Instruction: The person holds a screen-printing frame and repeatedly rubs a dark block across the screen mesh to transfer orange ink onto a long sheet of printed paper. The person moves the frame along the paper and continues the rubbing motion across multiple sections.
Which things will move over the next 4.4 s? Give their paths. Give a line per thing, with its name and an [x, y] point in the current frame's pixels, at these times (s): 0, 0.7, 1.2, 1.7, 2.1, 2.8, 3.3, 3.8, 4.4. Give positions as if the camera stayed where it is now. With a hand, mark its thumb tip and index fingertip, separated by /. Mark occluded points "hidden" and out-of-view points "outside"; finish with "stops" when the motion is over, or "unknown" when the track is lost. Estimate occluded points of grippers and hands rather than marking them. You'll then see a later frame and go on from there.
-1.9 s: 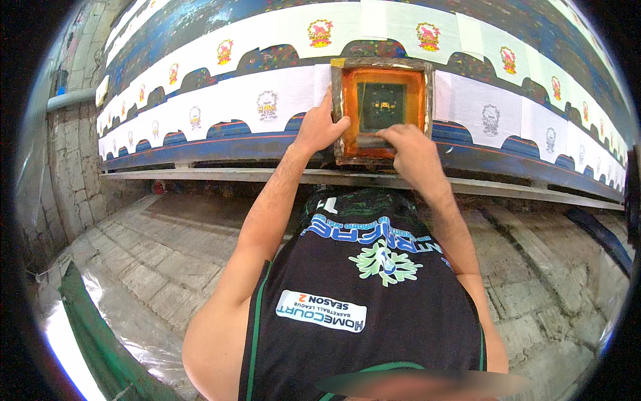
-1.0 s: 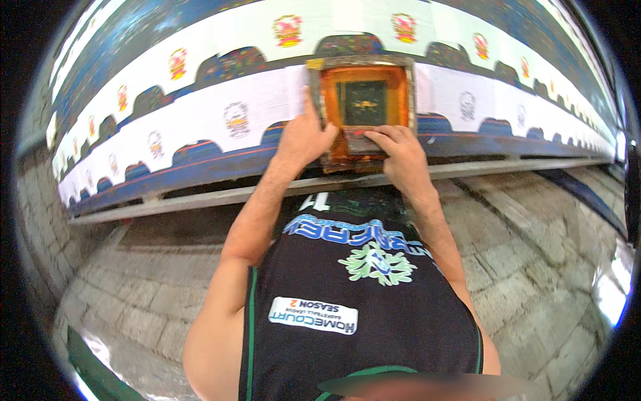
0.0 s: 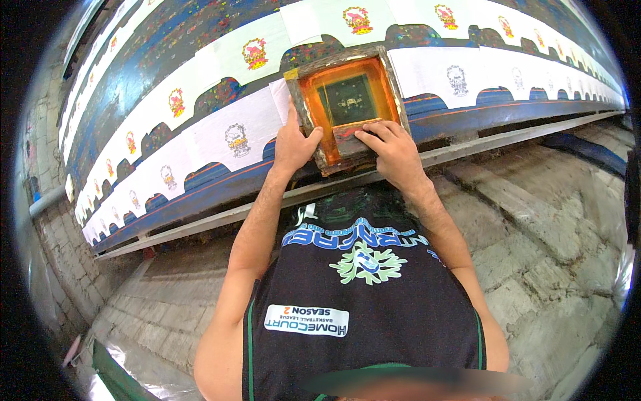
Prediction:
wooden screen-printing frame with orange ink: [347, 108] [348, 108] [354, 108] [345, 108] [393, 92] [431, 88] stops
dark squeegee block: [356, 138] [341, 85] [350, 87] [356, 137] [404, 119] [444, 116] [439, 91] [437, 116] [433, 70]
left hand: [320, 127]/[289, 93] [319, 126]/[285, 95] [326, 125]/[294, 95] [321, 128]/[287, 98] [365, 111]/[335, 74] [400, 106]/[377, 69] [403, 106]/[374, 73] [402, 93]/[373, 74] [402, 97]/[377, 90]
right hand: [377, 146]/[361, 133] [362, 84]/[344, 74] [373, 93]/[353, 84] [384, 141]/[361, 128] [427, 126]/[411, 110] [460, 127]/[449, 112] [454, 93]/[440, 81] [452, 111]/[435, 104] [452, 75]/[437, 62]

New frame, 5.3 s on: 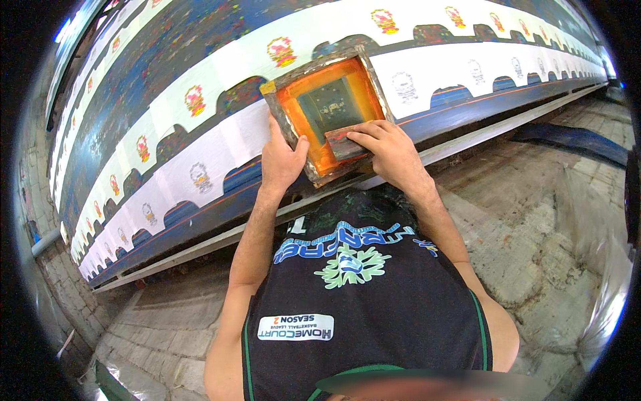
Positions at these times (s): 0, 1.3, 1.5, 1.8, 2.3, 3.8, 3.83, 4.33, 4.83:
wooden screen-printing frame with orange ink: [330, 114] [391, 99] [392, 99] [398, 99] [396, 99] [453, 84] [453, 85] [461, 82] [462, 82]
dark squeegee block: [348, 141] [387, 74] [401, 119] [408, 101] [413, 124] [458, 61] [458, 61] [474, 83] [478, 98]
left hand: [303, 137]/[267, 108] [365, 116]/[333, 87] [369, 115]/[334, 89] [372, 113]/[335, 88] [373, 115]/[336, 90] [439, 94]/[411, 64] [438, 95]/[410, 65] [444, 93]/[411, 64] [445, 92]/[412, 65]
right hand: [376, 148]/[352, 132] [406, 79]/[390, 66] [422, 115]/[399, 109] [428, 97]/[409, 91] [435, 127]/[415, 114] [471, 66]/[460, 54] [472, 68]/[460, 56] [484, 85]/[471, 77] [492, 103]/[478, 91]

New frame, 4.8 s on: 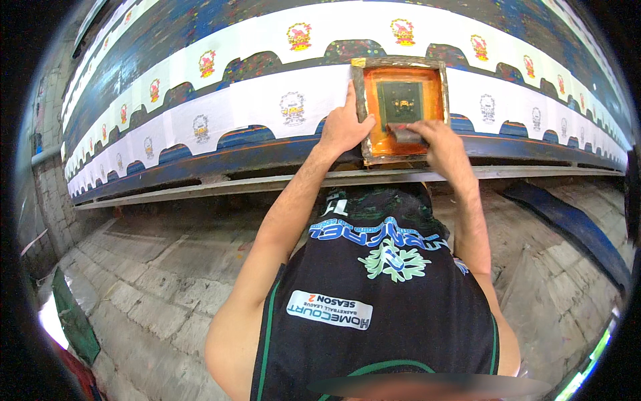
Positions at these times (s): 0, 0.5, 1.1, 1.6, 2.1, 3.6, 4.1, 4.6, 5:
wooden screen-printing frame with orange ink: [402, 110] [415, 107] [474, 114] [463, 112] [471, 115] [524, 122] [520, 120] [532, 123] [531, 124]
dark squeegee block: [409, 132] [420, 141] [480, 143] [473, 95] [482, 142] [528, 146] stops
left hand: [371, 118]/[343, 83] [380, 118]/[354, 77] [443, 118]/[422, 79] [442, 117]/[421, 80] [447, 118]/[427, 81] [500, 125]/[488, 91] [492, 122]/[484, 91] [513, 117]/[524, 108] [512, 119]/[514, 120]
right hand: [429, 142]/[411, 124] [436, 156]/[426, 135] [489, 156]/[485, 138] [486, 106]/[476, 91] [497, 146]/[483, 132] [535, 156]/[532, 142] stops

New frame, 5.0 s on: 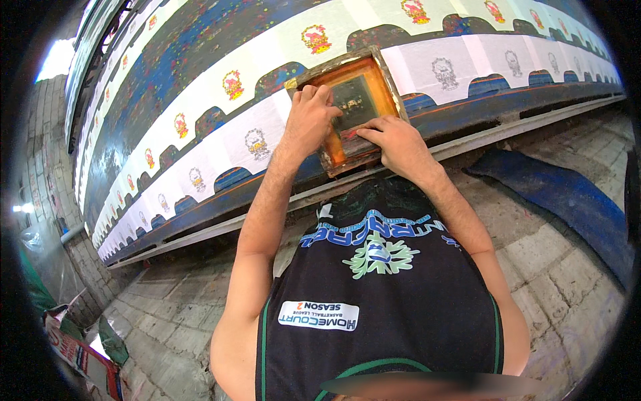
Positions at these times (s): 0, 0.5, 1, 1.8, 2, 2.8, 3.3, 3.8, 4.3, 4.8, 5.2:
wooden screen-printing frame with orange ink: [350, 110] [350, 112] [350, 112] [350, 112] [348, 113] [443, 81] [437, 83] [440, 82] [443, 83] [445, 82] [494, 70]
dark squeegee block: [360, 139] [363, 137] [349, 86] [355, 93] [367, 124] [451, 113] [445, 107] [446, 104] [433, 67] [449, 112] [493, 100]
left hand: [328, 118]/[338, 115] [325, 121]/[337, 113] [310, 183]/[300, 165] [330, 155]/[310, 137] [331, 129]/[305, 115] [406, 103]/[372, 72] [400, 104]/[371, 72] [409, 103]/[373, 74] [413, 102]/[377, 72] [410, 99]/[373, 70] [454, 89]/[423, 53]
right hand: [382, 144]/[361, 132] [388, 141]/[363, 130] [373, 87]/[348, 78] [381, 94]/[353, 83] [395, 126]/[366, 114] [468, 122]/[454, 106] [459, 108]/[447, 97] [465, 106]/[446, 93] [456, 70]/[435, 58] [468, 121]/[453, 105] [508, 111]/[496, 95]

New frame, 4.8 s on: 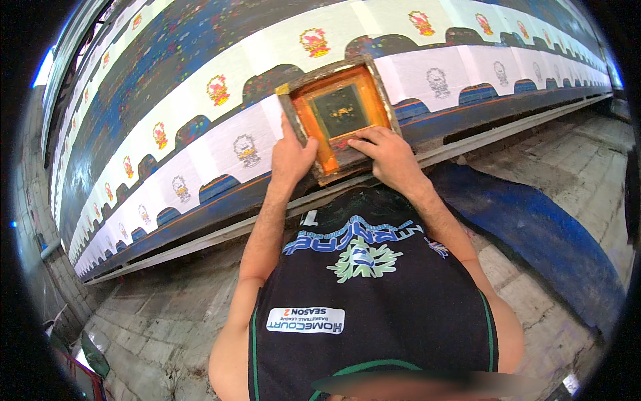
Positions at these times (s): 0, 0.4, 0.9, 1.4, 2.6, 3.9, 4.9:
wooden screen-printing frame with orange ink: [339, 119] [398, 97] [434, 90] [426, 92] [432, 92] [498, 79] [493, 82]
dark squeegee block: [350, 149] [406, 129] [440, 119] [423, 76] [443, 117] [503, 98] [488, 58]
left hand: [314, 137]/[277, 111] [361, 121]/[325, 87] [392, 110]/[364, 77] [392, 111]/[365, 76] [404, 106]/[369, 77] [464, 90]/[442, 59] [471, 89]/[447, 58]
right hand: [373, 156]/[353, 142] [427, 138]/[410, 123] [454, 129]/[442, 113] [441, 82]/[426, 70] [462, 123]/[444, 110] [514, 104]/[505, 92] [501, 65]/[490, 51]

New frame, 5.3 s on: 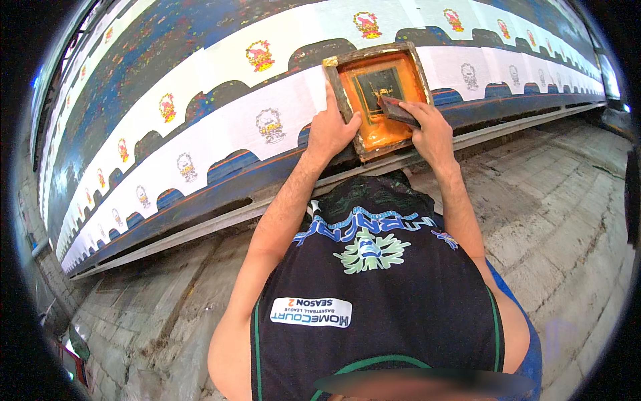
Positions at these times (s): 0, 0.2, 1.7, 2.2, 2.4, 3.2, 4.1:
wooden screen-printing frame with orange ink: [380, 99] [381, 100] [372, 101] [375, 101] [376, 100] [456, 83] [449, 85]
dark squeegee block: [400, 111] [405, 105] [379, 96] [388, 113] [390, 127] [470, 106] [458, 71]
left hand: [357, 115]/[322, 83] [361, 115]/[324, 84] [335, 108]/[313, 92] [347, 111]/[316, 93] [347, 117]/[312, 90] [430, 96]/[404, 63] [431, 96]/[407, 63]
right hand: [417, 125]/[404, 103] [409, 117]/[413, 99] [401, 97]/[382, 86] [410, 118]/[392, 103] [413, 134]/[394, 118] [481, 117]/[474, 100] [472, 77]/[461, 66]

